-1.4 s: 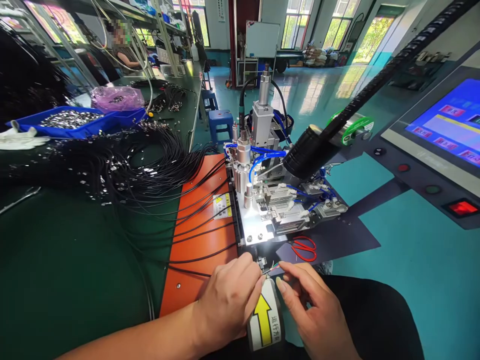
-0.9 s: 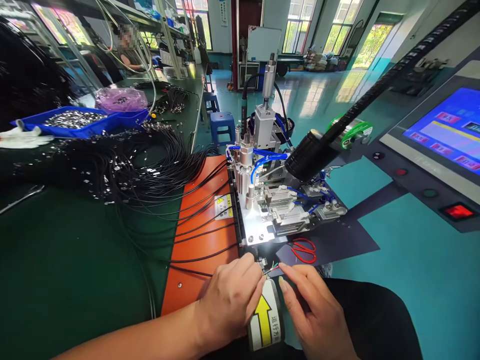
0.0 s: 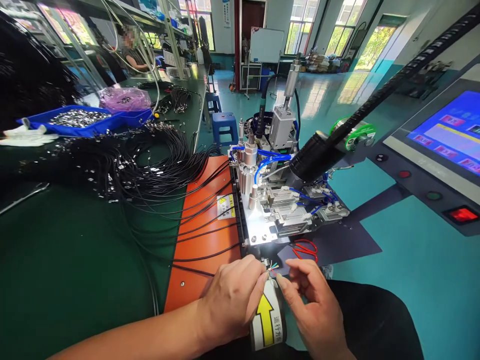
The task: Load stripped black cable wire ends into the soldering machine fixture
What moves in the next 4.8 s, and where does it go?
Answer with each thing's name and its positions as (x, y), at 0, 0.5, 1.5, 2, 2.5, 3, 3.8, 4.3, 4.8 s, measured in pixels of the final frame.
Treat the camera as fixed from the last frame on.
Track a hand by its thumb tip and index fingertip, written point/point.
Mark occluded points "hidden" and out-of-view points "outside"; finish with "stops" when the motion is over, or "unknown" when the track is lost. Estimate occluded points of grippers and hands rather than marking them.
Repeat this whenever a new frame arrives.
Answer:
left hand: (263, 276)/(262, 285) (262, 277)/(261, 286) (263, 277)/(260, 289) (255, 279)/(264, 278) (254, 276)/(262, 276) (252, 275)/(262, 276) (251, 276)/(264, 274) (251, 276)/(263, 275) (258, 274)/(262, 280)
right hand: (281, 279)/(280, 271) (280, 279)/(277, 271) (275, 260)/(279, 279) (274, 257)/(273, 272) (271, 255)/(269, 267) (271, 255)/(269, 267) (278, 263)/(270, 261) (279, 263)/(270, 260) (284, 258)/(276, 256)

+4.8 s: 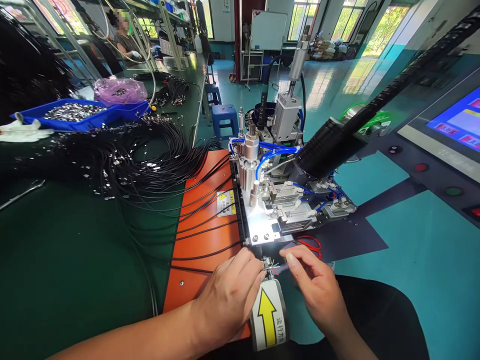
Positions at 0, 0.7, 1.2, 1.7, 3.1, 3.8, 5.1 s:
left hand: (261, 275)/(265, 280) (261, 275)/(264, 283) (256, 273)/(264, 283) (253, 276)/(267, 276) (252, 276)/(261, 278) (250, 278)/(260, 279) (251, 281)/(261, 279)
right hand: (288, 257)/(279, 255) (279, 261)/(280, 275) (278, 258)/(277, 272) (276, 255)/(273, 267) (275, 254)/(272, 266) (275, 255)/(272, 266) (276, 262)/(273, 270)

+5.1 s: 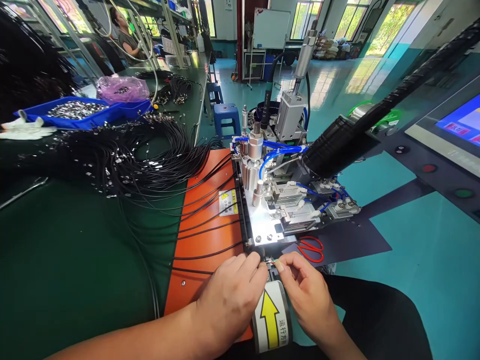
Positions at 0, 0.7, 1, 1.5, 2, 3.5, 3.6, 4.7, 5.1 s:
black cable with stripped end: (193, 271) (193, 271) (193, 271) (193, 271) (192, 270) (201, 240) stops
black cable with stripped end: hidden hidden hidden hidden hidden hidden (145, 304) (195, 248) (197, 245)
pair of black cables with stripped ends: hidden hidden hidden hidden hidden hidden (140, 311) (193, 254) (197, 252)
right hand: (278, 263)/(276, 271) (280, 259)/(274, 261) (278, 258)/(275, 266) (279, 255)/(275, 265) (277, 254)/(276, 270) unknown

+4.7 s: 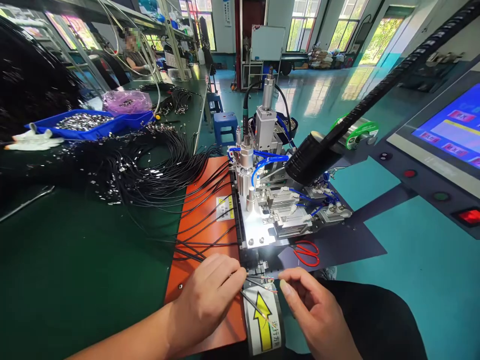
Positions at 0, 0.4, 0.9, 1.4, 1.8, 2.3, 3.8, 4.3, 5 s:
left hand: (237, 284)/(246, 285) (254, 284)/(260, 280) (257, 280)/(257, 283) (257, 279)/(252, 293) (254, 276)/(249, 292) (257, 279)/(249, 294) (255, 278)/(254, 286) (252, 277)/(263, 274) (251, 276)/(257, 280)
right hand: (284, 284)/(278, 285) (290, 283)/(286, 282) (292, 283)/(287, 276) (286, 287)/(276, 271) (283, 295)/(273, 268) (280, 288)/(273, 275) (272, 262)/(271, 274) stops

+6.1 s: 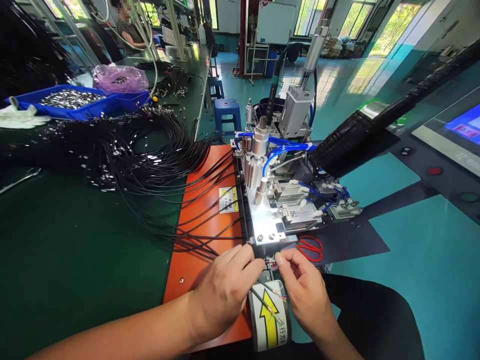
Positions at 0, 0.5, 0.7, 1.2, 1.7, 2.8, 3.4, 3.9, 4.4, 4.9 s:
right hand: (278, 255)/(276, 266) (277, 256)/(275, 267) (278, 257)/(276, 268) (278, 255)/(276, 268) (277, 255)/(275, 266) (281, 256)/(276, 265) (277, 266)/(275, 280) (280, 262)/(279, 276) (278, 257)/(275, 263) (277, 255)/(275, 268)

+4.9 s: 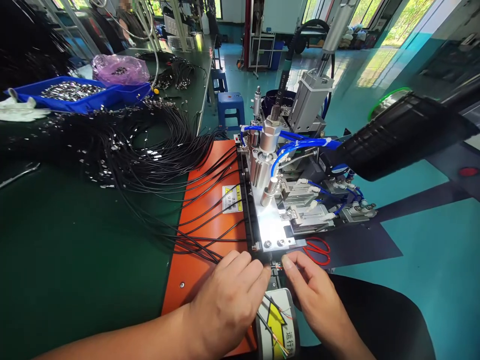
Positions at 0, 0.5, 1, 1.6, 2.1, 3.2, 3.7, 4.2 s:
left hand: (261, 283)/(270, 278) (248, 286)/(259, 280) (249, 306)/(257, 287) (274, 302)/(271, 301) (269, 293)/(266, 309) (270, 285)/(266, 300) (275, 290)/(267, 300) (267, 285)/(274, 285)
right hand: (284, 260)/(281, 273) (282, 258)/(281, 274) (298, 281)/(293, 284) (307, 286)/(300, 282) (308, 299)/(295, 278) (293, 266)/(291, 285) (289, 265)/(289, 282) (288, 261)/(285, 274)

